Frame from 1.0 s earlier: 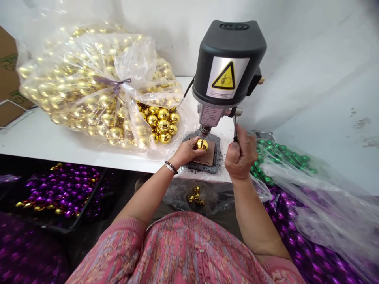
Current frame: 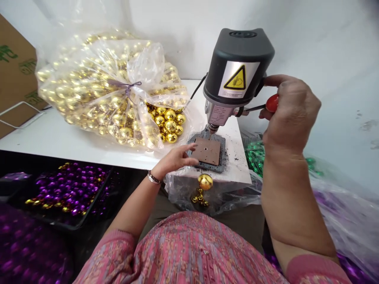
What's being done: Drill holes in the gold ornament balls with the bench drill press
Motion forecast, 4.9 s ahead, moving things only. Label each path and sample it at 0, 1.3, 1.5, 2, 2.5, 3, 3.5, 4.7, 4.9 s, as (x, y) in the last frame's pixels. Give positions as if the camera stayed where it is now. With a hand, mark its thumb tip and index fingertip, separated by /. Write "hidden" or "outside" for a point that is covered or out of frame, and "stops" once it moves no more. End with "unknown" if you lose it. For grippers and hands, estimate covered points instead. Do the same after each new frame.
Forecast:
drill press feed lever with red knob: (265, 106) (266, 83) (266, 82) (269, 85) (250, 119) (247, 126) (243, 128) (260, 111) (260, 111)
left hand: (196, 160)/(197, 145) (205, 146)/(201, 138) (205, 149)/(203, 138) (209, 152)/(207, 138) (209, 152)/(209, 140) (209, 152)/(208, 139) (209, 152)/(209, 140) (173, 141)/(174, 132) (182, 142)/(178, 130)
right hand: (287, 86)/(262, 80) (292, 45)/(260, 70) (297, 42)/(259, 70) (287, 53)/(259, 70) (262, 121)/(260, 98) (252, 134)/(258, 111) (245, 139)/(245, 121) (280, 91)/(258, 87) (281, 90)/(256, 89)

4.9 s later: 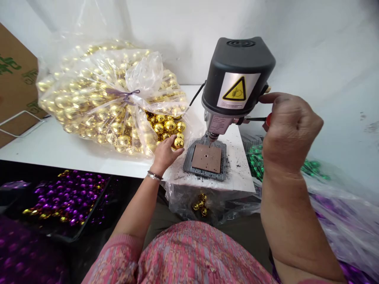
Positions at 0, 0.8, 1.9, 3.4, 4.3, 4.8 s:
drill press feed lever with red knob: (263, 120) (261, 118) (263, 119) (249, 140) (270, 107) (269, 109)
gold ornament ball: (178, 143) (203, 151) (204, 149) (209, 152) (205, 169) hidden
left hand: (183, 149)/(178, 137) (205, 154)/(203, 145) (207, 151)/(205, 144) (212, 157)/(210, 147) (205, 180)/(209, 162) (173, 133)/(167, 123)
right hand: (285, 99)/(258, 97) (281, 97)/(257, 104) (282, 95)/(258, 107) (249, 148)/(255, 127) (287, 81)/(260, 86) (290, 82)/(259, 90)

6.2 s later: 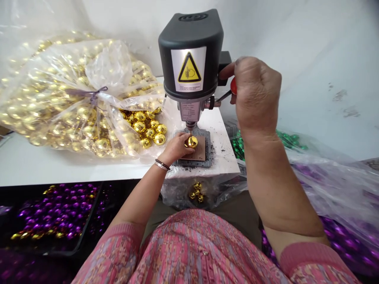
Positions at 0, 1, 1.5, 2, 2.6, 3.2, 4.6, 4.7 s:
drill press feed lever with red knob: (230, 91) (223, 125) (219, 125) (232, 98) (228, 101) (229, 95) (221, 123) (221, 123)
gold ornament ball: (192, 142) (193, 142) (193, 143) (191, 174) hidden hidden hidden hidden
gold ornament ball: (159, 140) (159, 140) (159, 140) (159, 140) (169, 137) (189, 142) (193, 142) (192, 143)
left hand: (192, 150)/(192, 135) (194, 150)/(193, 135) (195, 150)/(193, 137) (187, 168)/(187, 148) (173, 140)/(170, 133) (192, 146)/(188, 138) (195, 148)/(193, 138) (195, 148)/(193, 138)
right hand: (243, 55)/(219, 79) (223, 130)/(219, 107) (225, 131)/(218, 114) (248, 72)/(220, 78) (244, 78)/(219, 86) (244, 63)/(219, 81) (225, 132)/(218, 115) (222, 134)/(217, 118)

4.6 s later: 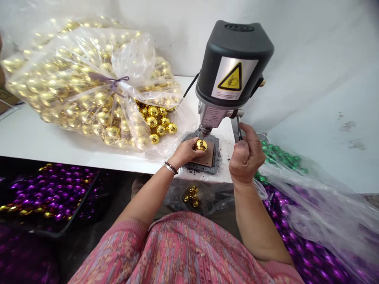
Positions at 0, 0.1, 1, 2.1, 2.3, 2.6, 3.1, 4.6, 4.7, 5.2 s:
drill press feed lever with red knob: (240, 133) (239, 133) (259, 111) (259, 110) (260, 110) (254, 120) (242, 132) (255, 108) stops
gold ornament ball: hidden hidden (172, 128) (196, 144) (199, 145) (201, 146) (200, 145) hidden hidden hidden
gold ornament ball: hidden hidden hidden (175, 133) (175, 133) (175, 133) (175, 133) (160, 143) (162, 139) (178, 142)
left hand: (203, 152)/(202, 141) (203, 152)/(202, 142) (173, 132)/(172, 121) (198, 148)/(195, 142) (201, 151)/(198, 139) (202, 152)/(199, 139) (201, 153)/(199, 140) (164, 141)/(168, 131) (165, 139)/(168, 131) (183, 143)/(181, 134)
right hand: (242, 142)/(238, 125) (239, 144)/(235, 127) (283, 90)/(252, 93) (282, 85)/(252, 99) (283, 87)/(252, 98) (267, 106)/(249, 104) (246, 138)/(237, 123) (279, 86)/(251, 93) stops

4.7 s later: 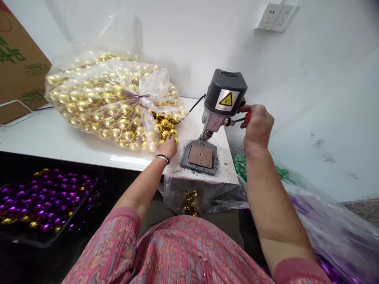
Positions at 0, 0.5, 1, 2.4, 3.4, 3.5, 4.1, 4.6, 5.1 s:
drill press feed lever with red knob: (243, 118) (243, 117) (243, 118) (243, 121) (231, 135) (232, 136) (244, 120) stops
gold ornament ball: (174, 140) (190, 139) (207, 147) (210, 146) (206, 145) (205, 145) (200, 173) hidden hidden
left hand: (172, 144)/(175, 137) (189, 146)/(187, 139) (200, 151)/(198, 150) (205, 156)/(204, 145) (205, 157)/(203, 145) (205, 157)/(203, 145) (187, 143)/(186, 138) (170, 138)/(168, 134) (193, 155)/(191, 142)
right hand: (255, 104)/(239, 109) (255, 105)/(240, 110) (255, 103)/(240, 111) (248, 108)/(240, 117) (231, 143)/(225, 134) (236, 140)/(228, 131) (255, 108)/(238, 110) (254, 109)/(238, 112) (253, 111)/(237, 114)

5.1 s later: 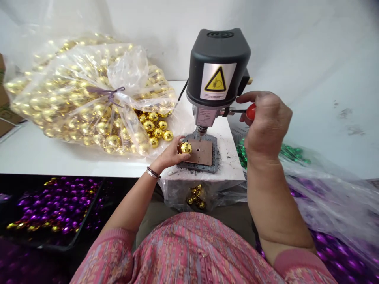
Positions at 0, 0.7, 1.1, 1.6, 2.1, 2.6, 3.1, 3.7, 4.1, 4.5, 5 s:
drill press feed lever with red knob: (245, 112) (244, 111) (244, 115) (236, 127) (233, 129) (240, 122) (245, 115) (244, 116) (245, 114) (245, 113) (244, 117)
gold ornament ball: (186, 148) (200, 146) (203, 146) (200, 146) (198, 147) (196, 147) (186, 209) hidden hidden hidden hidden
gold ornament ball: (168, 136) (168, 136) (168, 136) (168, 136) (168, 136) (168, 136) (165, 137) (185, 143) (194, 144) (195, 145) (200, 145)
left hand: (188, 154)/(185, 138) (197, 151)/(198, 140) (200, 152)/(200, 140) (201, 151)/(201, 142) (201, 153)/(201, 147) (201, 153)/(200, 143) (168, 139)/(169, 132) (185, 149)/(184, 135) (197, 147)/(196, 143) (197, 147)/(196, 145) (202, 151)/(199, 139)
right hand: (261, 95)/(236, 102) (261, 94)/(236, 104) (256, 99)/(236, 107) (240, 133)/(229, 117) (238, 138)/(228, 122) (253, 117)/(235, 108) (258, 100)/(235, 102) (258, 100)/(235, 105) (257, 100)/(235, 105) (256, 99)/(235, 106) (254, 101)/(235, 108)

